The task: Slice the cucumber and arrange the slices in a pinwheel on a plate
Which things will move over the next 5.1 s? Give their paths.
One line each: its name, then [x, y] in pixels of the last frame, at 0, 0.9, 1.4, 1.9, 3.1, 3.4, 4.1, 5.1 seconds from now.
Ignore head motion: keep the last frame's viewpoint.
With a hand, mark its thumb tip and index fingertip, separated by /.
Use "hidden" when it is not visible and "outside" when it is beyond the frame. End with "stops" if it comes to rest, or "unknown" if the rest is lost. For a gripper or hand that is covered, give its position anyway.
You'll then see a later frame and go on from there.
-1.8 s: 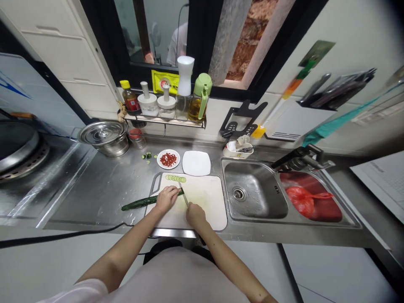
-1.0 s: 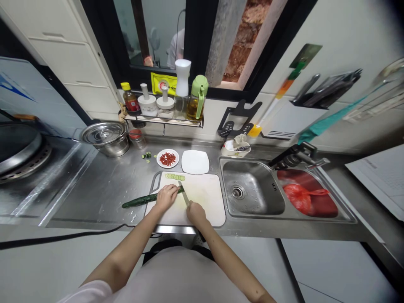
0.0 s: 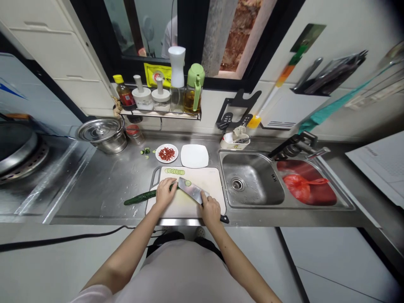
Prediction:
long dark green cucumber: [150, 194] [150, 194] [150, 194] [150, 194] [155, 191] [144, 189] [142, 183] [143, 188]
black-handled kitchen knife: [199, 196] [209, 201] [215, 202] [213, 199] [209, 196] [209, 196] [206, 197] [210, 197]
round cucumber slice: [188, 183] [185, 179] [185, 172] stops
left hand: [176, 184]/[177, 180] [183, 178]/[184, 178] [182, 172]/[184, 170] [182, 172]/[183, 172] [163, 192]/[166, 185] [153, 182]/[151, 175] [150, 176]/[146, 173] [184, 173]/[185, 170]
right hand: [201, 204]/[202, 191] [213, 209]/[213, 196] [218, 209]/[217, 197] [215, 205]/[215, 194] [208, 199]/[211, 191] [209, 199]/[212, 191] [206, 200]/[209, 192] [210, 199]/[212, 195]

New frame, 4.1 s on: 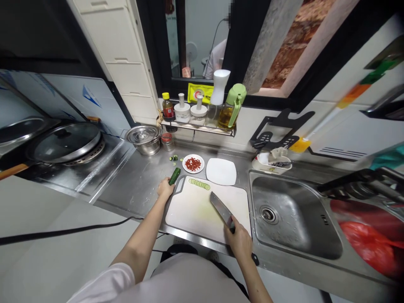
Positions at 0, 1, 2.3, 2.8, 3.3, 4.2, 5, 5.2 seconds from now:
black-handled kitchen knife: [229, 221] [233, 223] [231, 221] [232, 221] [220, 218] [214, 215] stops
round cucumber slice: [208, 187] [208, 188] [199, 212] [198, 199] stops
left hand: [174, 184]/[170, 180] [208, 188]/[208, 185] [195, 210]/[198, 209] [194, 198]/[197, 196] [193, 194]/[193, 190] stops
right hand: [228, 225]/[232, 217] [233, 225]/[236, 221] [239, 229]/[233, 224] [234, 222]/[235, 224] [223, 220]/[224, 222] [222, 220]/[218, 218] stops

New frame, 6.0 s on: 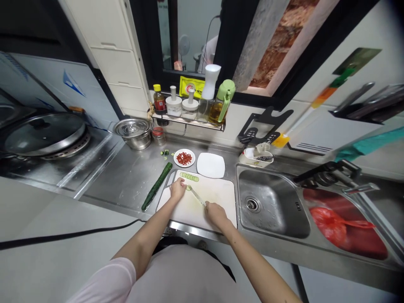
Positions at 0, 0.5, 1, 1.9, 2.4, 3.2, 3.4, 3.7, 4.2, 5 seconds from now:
black-handled kitchen knife: [205, 205] [209, 210] [219, 208] [219, 207] [219, 208] [218, 208] [219, 207] [218, 208] [208, 212] [207, 210]
round cucumber slice: [189, 188] [189, 188] [189, 187] [179, 179] stops
round cucumber slice: [196, 179] [196, 179] [196, 179] [196, 179] [196, 179] [197, 179] [196, 180] [192, 192] stops
left hand: [185, 186]/[184, 181] [184, 185]/[185, 182] [187, 188]/[188, 185] [176, 179]/[177, 176] [186, 178]/[186, 176] [194, 178]/[197, 178] [194, 180]/[196, 179] [188, 190]/[190, 188] stops
right hand: [210, 208]/[207, 207] [213, 213]/[212, 214] [221, 211]/[221, 214] [220, 210]/[221, 212] [220, 210]/[220, 212] [221, 211]/[220, 213] [221, 212]/[220, 213] [221, 211]/[220, 212] [212, 214]/[212, 216] [213, 215]/[210, 215]

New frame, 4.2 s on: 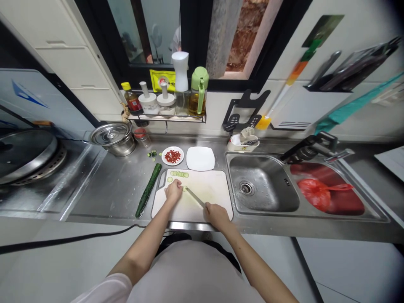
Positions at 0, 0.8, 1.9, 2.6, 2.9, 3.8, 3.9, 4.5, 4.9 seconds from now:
black-handled kitchen knife: [203, 205] [202, 204] [201, 203] [206, 207] [203, 204] [215, 208] [216, 206] stops
round cucumber slice: [185, 189] [185, 188] [185, 188] [185, 188] [185, 188] [186, 189] [184, 187] [169, 182] [169, 182]
left hand: [180, 187]/[181, 185] [180, 187]/[180, 184] [181, 187]/[180, 184] [180, 187]/[181, 184] [180, 187]/[181, 184] [183, 188]/[184, 188] [181, 187]/[181, 186] [167, 181]/[167, 181] [181, 177]/[181, 173]
right hand: [207, 207]/[207, 209] [208, 207]/[205, 208] [208, 207]/[205, 207] [211, 210]/[209, 211] [209, 208]/[207, 208] [217, 210]/[217, 210] stops

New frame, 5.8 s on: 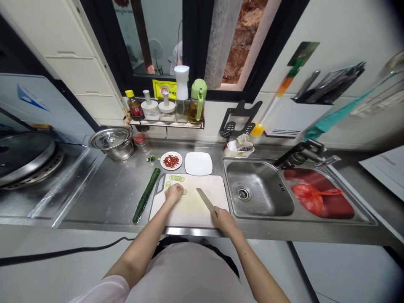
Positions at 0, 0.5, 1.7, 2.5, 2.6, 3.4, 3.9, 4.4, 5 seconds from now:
black-handled kitchen knife: [211, 209] [203, 210] [200, 209] [201, 208] [201, 208] [200, 207] [205, 213] [215, 212] [214, 209]
round cucumber slice: [184, 192] [184, 192] [184, 193] [184, 192] [184, 193] [184, 192] [184, 193] [185, 193] [167, 190]
left hand: [182, 191]/[182, 190] [179, 190]/[180, 188] [180, 190]/[180, 189] [180, 190]/[180, 189] [180, 190]/[180, 189] [180, 190]/[180, 189] [179, 189]/[181, 190] [183, 193]/[184, 192] [164, 190]/[166, 188]
right hand: [214, 212]/[214, 213] [205, 213]/[206, 216] [206, 212]/[203, 211] [207, 213]/[204, 213] [207, 212]/[204, 212] [206, 211]/[203, 212] [210, 218]/[208, 217] [216, 216]/[217, 218] [215, 212]/[216, 214]

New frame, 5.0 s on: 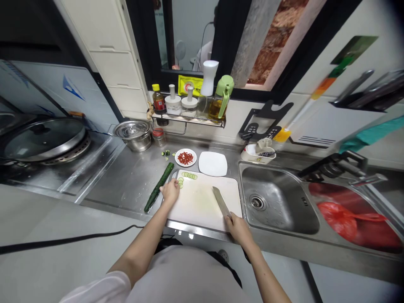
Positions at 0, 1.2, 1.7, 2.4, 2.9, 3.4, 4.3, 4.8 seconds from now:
black-handled kitchen knife: [226, 212] [224, 212] [223, 211] [223, 211] [222, 212] [213, 214] [211, 210] [210, 210]
round cucumber slice: [195, 177] [196, 177] [199, 191] stops
left hand: [176, 186]/[178, 183] [193, 178]/[195, 177] [198, 191]/[197, 188] [192, 191]/[195, 189] [193, 192]/[195, 190] [194, 189]/[194, 190] stops
right hand: [227, 216]/[227, 218] [227, 216]/[226, 217] [226, 216]/[226, 217] [227, 216]/[226, 217] [225, 216]/[225, 215] [218, 218]/[217, 217] [217, 215]/[213, 212] [217, 215]/[212, 212]

